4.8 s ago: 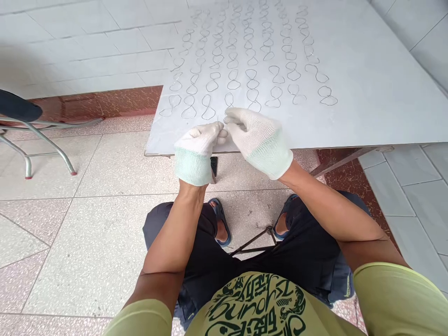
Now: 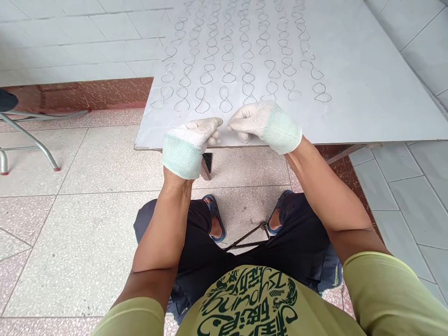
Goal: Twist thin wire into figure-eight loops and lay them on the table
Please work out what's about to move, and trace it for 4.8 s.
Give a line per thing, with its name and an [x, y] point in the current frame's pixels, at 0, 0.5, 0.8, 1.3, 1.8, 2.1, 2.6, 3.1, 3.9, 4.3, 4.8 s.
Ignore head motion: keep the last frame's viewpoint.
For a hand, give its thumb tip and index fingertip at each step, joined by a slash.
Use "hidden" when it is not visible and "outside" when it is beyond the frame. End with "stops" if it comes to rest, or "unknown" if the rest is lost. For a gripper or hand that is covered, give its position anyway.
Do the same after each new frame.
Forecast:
thin metal wire piece: [225, 125] [228, 128] [220, 117] [225, 120] [226, 121] [227, 123] [228, 130] [226, 125] [223, 123] [213, 122] [218, 115]
right hand: [232, 127]/[241, 136] [227, 128]/[243, 141] [232, 122]/[226, 122] [235, 119]/[226, 116] [227, 115]/[226, 123] [227, 115]/[222, 115] [224, 121]/[218, 123] [228, 112]/[214, 109] [232, 114]/[227, 119] [219, 126]/[220, 138] [224, 113]/[220, 126]

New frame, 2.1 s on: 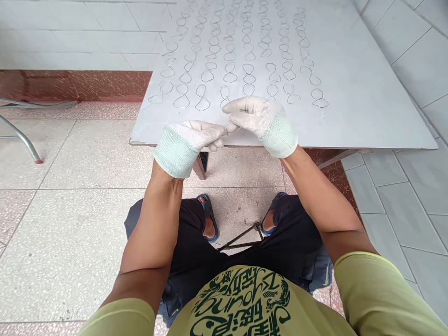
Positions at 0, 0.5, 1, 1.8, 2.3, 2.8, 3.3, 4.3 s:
thin metal wire piece: [227, 122] [228, 129] [226, 124] [223, 122] [213, 120] [219, 114] [215, 122] [211, 124]
left hand: [227, 129]/[219, 139] [231, 135]/[219, 148] [231, 131]/[217, 142] [223, 122]/[211, 134] [212, 110]/[203, 128] [201, 95]/[205, 114] [214, 119]/[206, 135] [211, 113]/[206, 125]
right hand: [228, 114]/[223, 114] [225, 120]/[218, 122] [229, 111]/[215, 107] [232, 113]/[227, 118] [219, 125]/[219, 137] [225, 112]/[219, 125] [221, 123]/[219, 134] [215, 128]/[208, 131]

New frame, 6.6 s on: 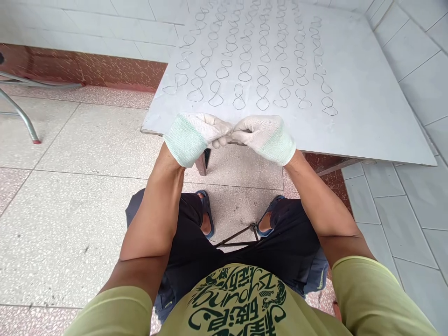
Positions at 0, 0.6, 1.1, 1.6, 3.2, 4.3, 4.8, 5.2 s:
thin metal wire piece: [232, 131] [233, 122] [232, 121] [234, 121] [235, 117] [241, 125] [246, 117] [240, 114]
right hand: [229, 133]/[236, 143] [236, 119]/[242, 138] [238, 117]/[240, 136] [239, 122]/[241, 138] [235, 116]/[240, 132] [238, 124]/[251, 136] [248, 111]/[254, 121] [244, 114]/[251, 126]

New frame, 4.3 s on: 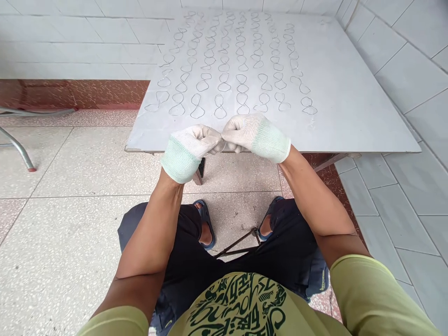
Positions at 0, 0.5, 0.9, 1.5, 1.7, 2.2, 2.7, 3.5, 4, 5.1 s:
thin metal wire piece: [221, 133] [225, 125] [219, 123] [218, 126] [217, 127] [217, 129] [216, 129] [221, 136] [219, 135] [225, 129]
left hand: [222, 131]/[215, 144] [219, 131]/[217, 135] [226, 141]/[218, 151] [226, 138]/[212, 143] [225, 139]/[210, 144] [214, 137]/[211, 143] [211, 139]/[210, 146] [216, 134]/[218, 147] [213, 134]/[216, 147] [221, 137]/[226, 136]
right hand: [218, 133]/[232, 144] [227, 120]/[233, 129] [224, 123]/[231, 133] [223, 128]/[233, 139] [221, 131]/[231, 141] [221, 134]/[233, 144] [216, 140]/[226, 145] [216, 142]/[223, 146] [222, 146]/[226, 154] [230, 132]/[237, 143]

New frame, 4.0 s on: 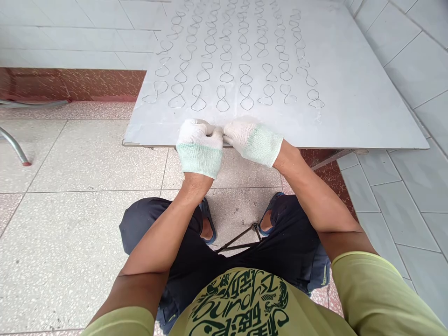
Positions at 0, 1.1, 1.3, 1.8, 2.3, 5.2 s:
thin metal wire piece: [222, 130] [228, 123] [227, 124] [227, 124] [226, 122] [213, 106]
left hand: [216, 129]/[218, 142] [224, 131]/[229, 131] [220, 129]/[226, 134] [221, 133]/[228, 133] [221, 132]/[228, 130] [216, 96]/[216, 128]
right hand: [224, 141]/[228, 149] [234, 126]/[240, 138] [234, 129]/[238, 138] [233, 128]/[240, 137] [235, 124]/[240, 132] [214, 131]/[221, 144]

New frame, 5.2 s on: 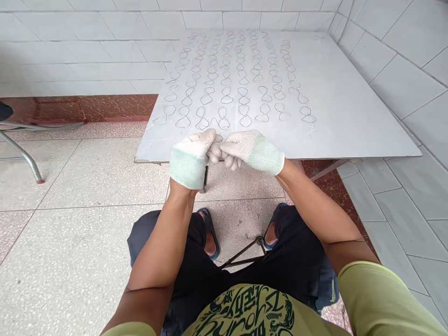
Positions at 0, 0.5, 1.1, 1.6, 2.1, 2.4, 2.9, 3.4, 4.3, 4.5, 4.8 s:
thin metal wire piece: [216, 126] [215, 128] [216, 144] [224, 145] [224, 146] [223, 127] [219, 127] [218, 130] [218, 127] stops
left hand: [218, 119]/[218, 145] [206, 112]/[223, 143] [212, 128]/[214, 141] [216, 129]/[213, 148] [218, 123]/[212, 151] [206, 120]/[217, 138] [227, 141]/[230, 144] [225, 143]/[230, 151] [230, 142]/[225, 161] [235, 140]/[226, 161] [233, 137]/[227, 141]
right hand: [217, 147]/[223, 159] [215, 140]/[221, 156] [218, 153]/[224, 165] [214, 134]/[225, 146] [211, 141]/[226, 153] [224, 127]/[231, 140] [222, 127]/[226, 138] [224, 131]/[227, 142] [223, 128]/[226, 139] [223, 125]/[228, 139] [224, 127]/[225, 134]

